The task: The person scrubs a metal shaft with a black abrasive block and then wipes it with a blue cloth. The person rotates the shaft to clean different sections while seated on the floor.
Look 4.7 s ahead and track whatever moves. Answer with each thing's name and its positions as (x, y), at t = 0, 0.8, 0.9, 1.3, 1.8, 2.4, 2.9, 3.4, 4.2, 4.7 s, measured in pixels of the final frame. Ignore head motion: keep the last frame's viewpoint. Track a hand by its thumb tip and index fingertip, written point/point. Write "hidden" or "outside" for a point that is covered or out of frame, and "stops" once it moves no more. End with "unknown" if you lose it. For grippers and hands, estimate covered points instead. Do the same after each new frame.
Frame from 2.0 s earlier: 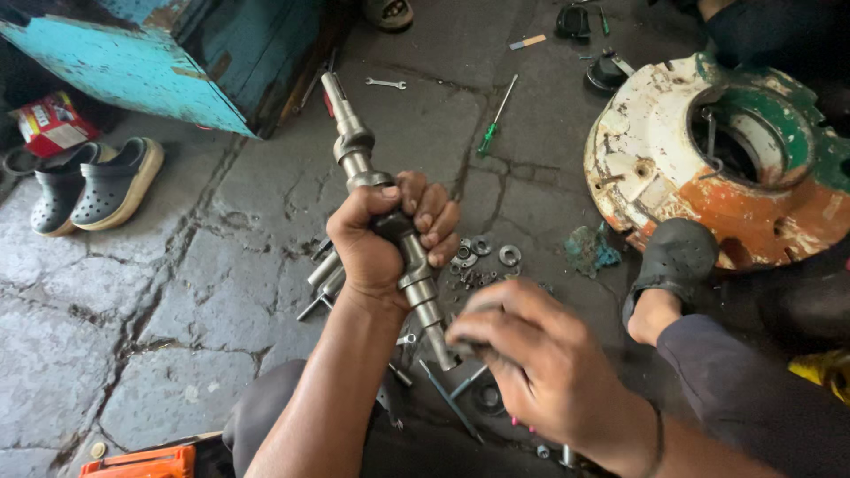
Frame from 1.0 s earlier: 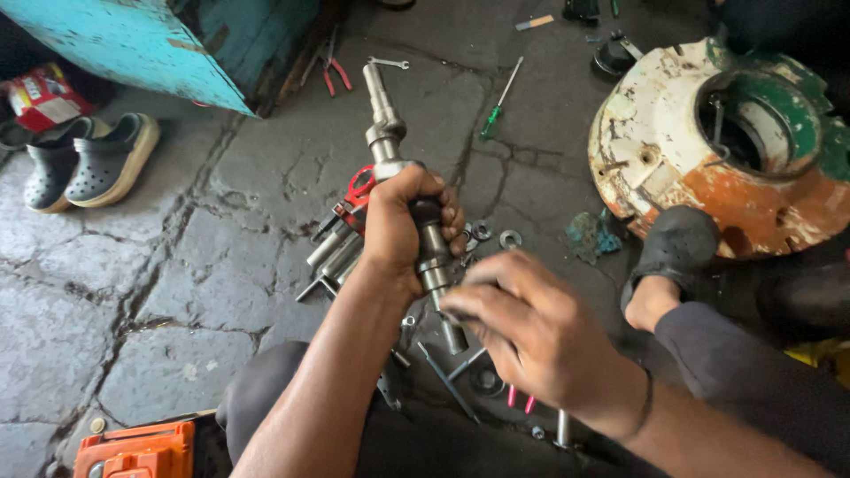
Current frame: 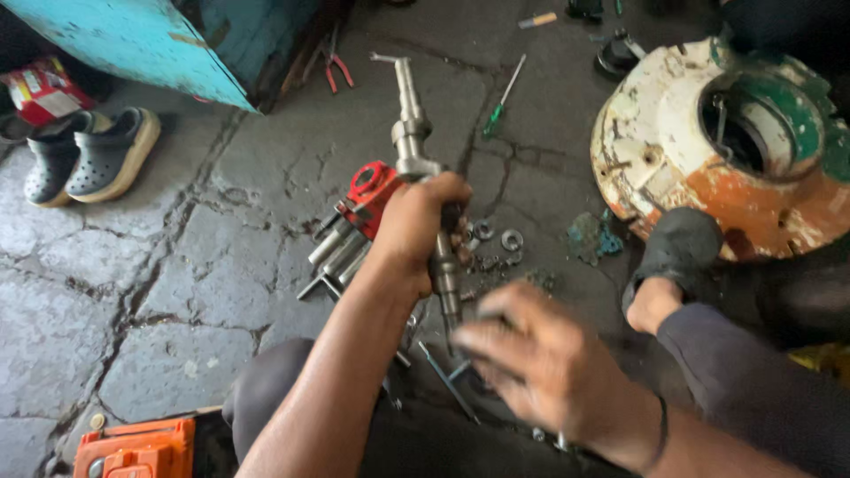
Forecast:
black folded abrasive piece: (483, 339) (491, 333) (491, 336) (481, 316) (487, 315) (530, 276) (512, 270) (484, 306) (483, 282) (486, 312)
left hand: (465, 182)/(456, 195) (459, 174)/(453, 194) (457, 174)/(452, 193) (454, 174)/(449, 194) (451, 173)/(445, 195) (440, 172)/(440, 192) (454, 170)/(459, 188) (459, 178)/(456, 163) (454, 166)/(448, 154) (440, 165)/(447, 152)
right hand: (472, 348)/(458, 318) (475, 341)/(460, 312) (471, 349)/(458, 321) (475, 338)/(463, 310) (481, 334)/(464, 316) (528, 282)/(518, 258) (504, 287)/(498, 265) (477, 318)/(461, 293) (484, 305)/(453, 293) (478, 299)/(449, 287)

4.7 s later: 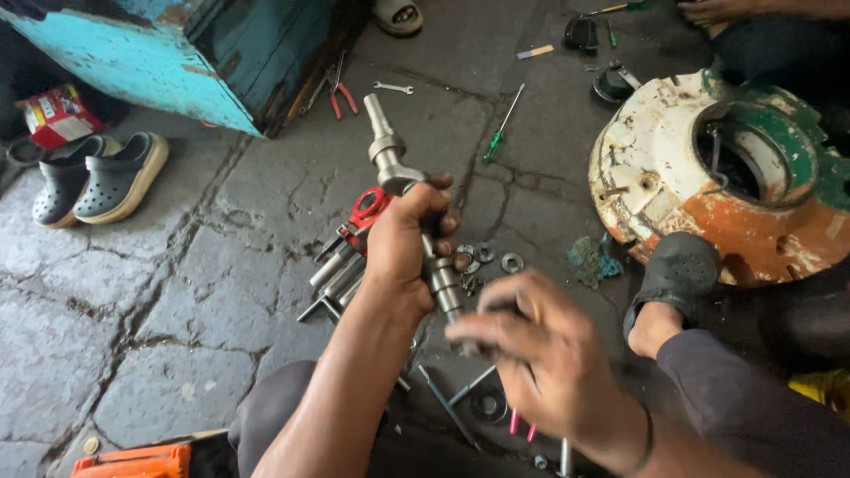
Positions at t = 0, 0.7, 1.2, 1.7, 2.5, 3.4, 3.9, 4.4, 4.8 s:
steel crankshaft: (420, 224) (428, 205) (428, 209) (421, 213) (422, 218) (417, 212) (414, 218) (421, 220) (427, 212)
black folded abrasive piece: (485, 340) (488, 316) (492, 312) (500, 351) (498, 347) (501, 381) (491, 318) (487, 349) (500, 350)
left hand: (439, 196)/(445, 182) (439, 191)/(465, 158) (438, 189)/(461, 159) (430, 185)/(452, 158) (426, 188)/(452, 163) (411, 192)/(451, 157) (399, 192)/(444, 161) (419, 195)/(462, 169) (439, 201)/(475, 177)
right hand: (477, 327)/(448, 317) (483, 331)/(454, 320) (494, 322)/(460, 309) (487, 338)/(459, 330) (477, 328)/(464, 316) (500, 376)/(479, 363) (490, 334)/(490, 303) (477, 356)/(477, 331) (482, 358)/(475, 328)

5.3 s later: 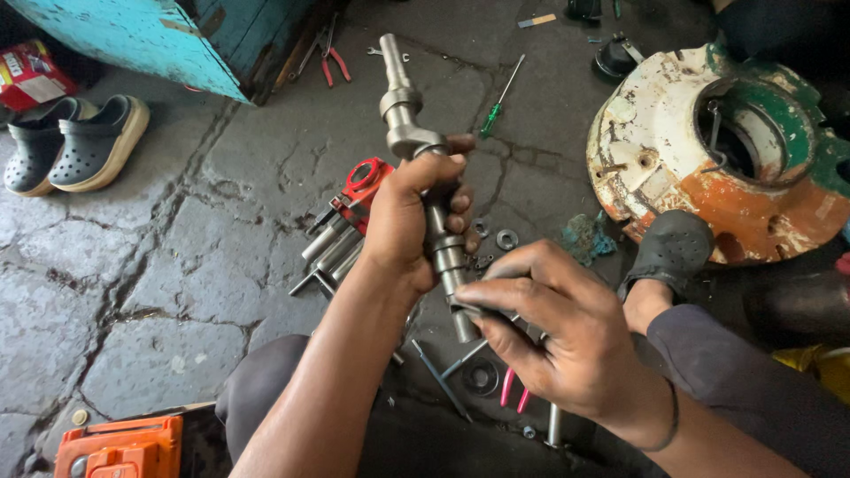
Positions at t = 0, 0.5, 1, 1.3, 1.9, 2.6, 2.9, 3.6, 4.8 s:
steel crankshaft: (429, 189) (444, 186) (448, 200) (450, 191) (456, 201) (456, 208) (454, 195) (447, 193) (442, 193)
black folded abrasive piece: (481, 312) (478, 307) (478, 335) (478, 320) (479, 290) (493, 325) (492, 296) (487, 328) (489, 277)
left hand: (450, 164)/(465, 147) (467, 184)/(449, 136) (463, 178)/(463, 147) (462, 176)/(463, 158) (472, 182)/(472, 162) (476, 186)/(465, 143) (476, 186)/(465, 150) (472, 184)/(446, 129) (457, 175)/(449, 149)
right hand: (481, 319)/(473, 291) (469, 310)/(456, 286) (455, 323)/(432, 294) (467, 323)/(442, 298) (466, 305)/(451, 281) (497, 318)/(458, 297) (498, 312)/(450, 286) (483, 327)/(455, 307) (503, 304)/(457, 285)

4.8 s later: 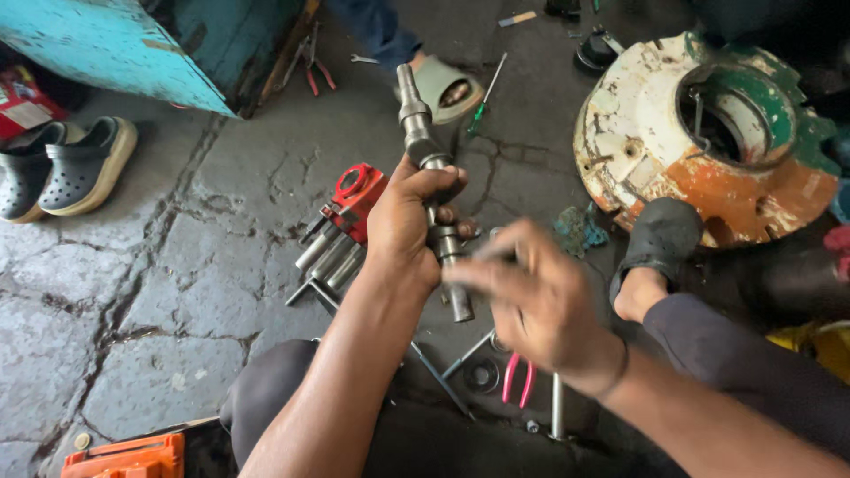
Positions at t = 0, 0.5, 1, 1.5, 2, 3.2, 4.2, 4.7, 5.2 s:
steel crankshaft: (434, 194) (428, 186) (417, 177) (423, 169) (441, 182) (436, 178) (494, 217) (437, 192) (439, 176)
black folded abrasive piece: (483, 274) (491, 300) (550, 224) (485, 287) (484, 293) (523, 288) (455, 281) (552, 285) (521, 297)
left hand: (449, 175)/(440, 150) (439, 175)/(425, 138) (424, 166)/(416, 146) (431, 166)/(427, 121) (443, 175)/(450, 136) (438, 172)/(444, 135) (499, 219)/(497, 190) (448, 171)/(452, 166) (451, 172)/(466, 124)
right hand: (499, 300)/(452, 282) (488, 299)/(444, 291) (550, 230)/(533, 223) (454, 304)/(457, 325) (459, 304)/(449, 322) (478, 316)/(482, 333) (477, 289)/(419, 325) (537, 210)/(520, 255) (525, 248)/(493, 262)

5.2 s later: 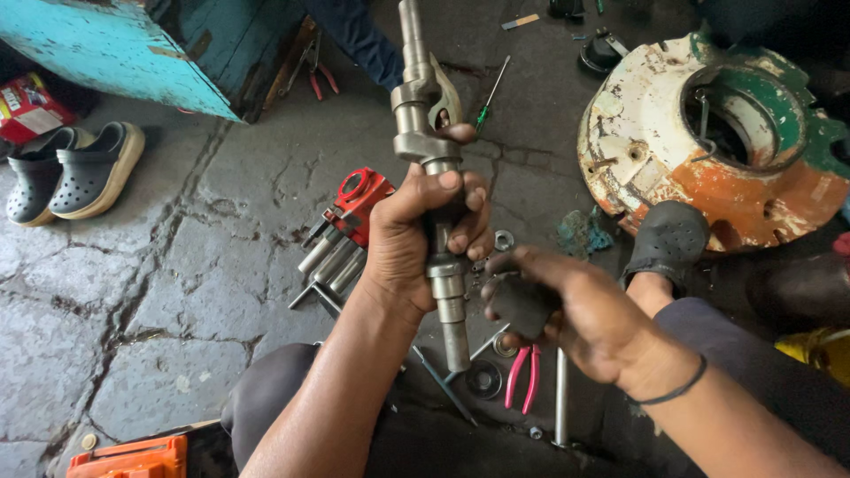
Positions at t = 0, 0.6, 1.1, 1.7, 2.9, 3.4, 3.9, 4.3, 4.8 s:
steel crankshaft: (436, 182) (401, 205) (412, 178) (383, 174) (391, 194) (391, 195) (390, 195) (374, 191) (358, 180)
black folded abrasive piece: (522, 304) (490, 357) (503, 327) (507, 298) (507, 271) (501, 264) (506, 264) (487, 269) (484, 282)
left hand: (447, 178)/(464, 129) (374, 164)/(441, 167) (407, 144)/(463, 174) (400, 146)/(399, 182) (391, 155)/(400, 190) (391, 155)/(397, 192) (390, 156)/(397, 189) (355, 144)/(379, 185) (317, 136)/(366, 182)
right hand: (525, 254)/(494, 269) (465, 373)/(450, 386) (468, 347)/(473, 334) (471, 326)/(466, 301) (519, 234)/(493, 243) (508, 260)/(482, 233) (492, 273)/(484, 258) (472, 275)/(482, 256) (471, 303)/(463, 278)

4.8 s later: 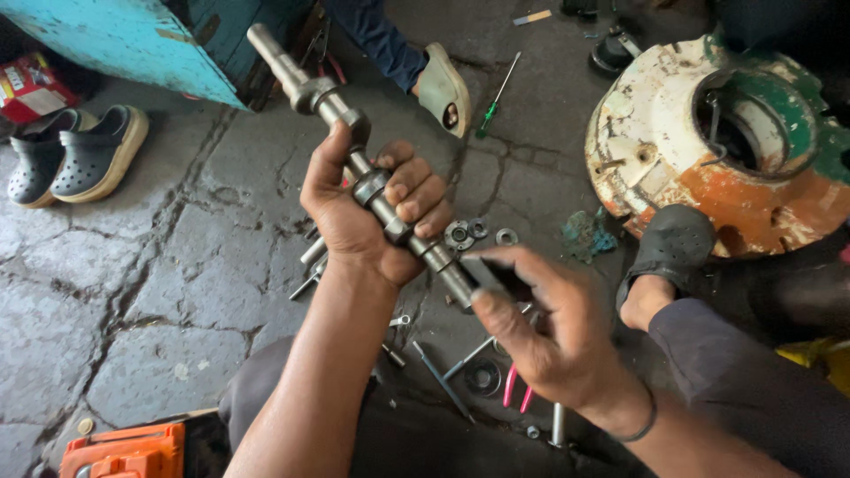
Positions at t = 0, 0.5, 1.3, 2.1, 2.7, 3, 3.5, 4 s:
steel crankshaft: (365, 173) (360, 172) (360, 176) (367, 182) (370, 183) (373, 182) (374, 190) (388, 185)
black folded abrasive piece: (489, 280) (458, 297) (484, 269) (482, 277) (475, 282) (486, 252) (474, 282) (479, 272)
left hand: (324, 127)/(373, 175) (324, 131)/(369, 173) (338, 138)/(381, 177) (338, 137)/(381, 179) (343, 135)/(380, 178) (344, 133)/(377, 180) (347, 136)/(376, 184) (365, 140)/(395, 185)
right hand: (475, 300)/(468, 275) (483, 274)/(463, 265) (465, 263)/(479, 259) (473, 239)/(467, 255) (450, 274)/(477, 262) (472, 255)/(471, 252) (454, 275)/(479, 254) (463, 273)/(482, 260)

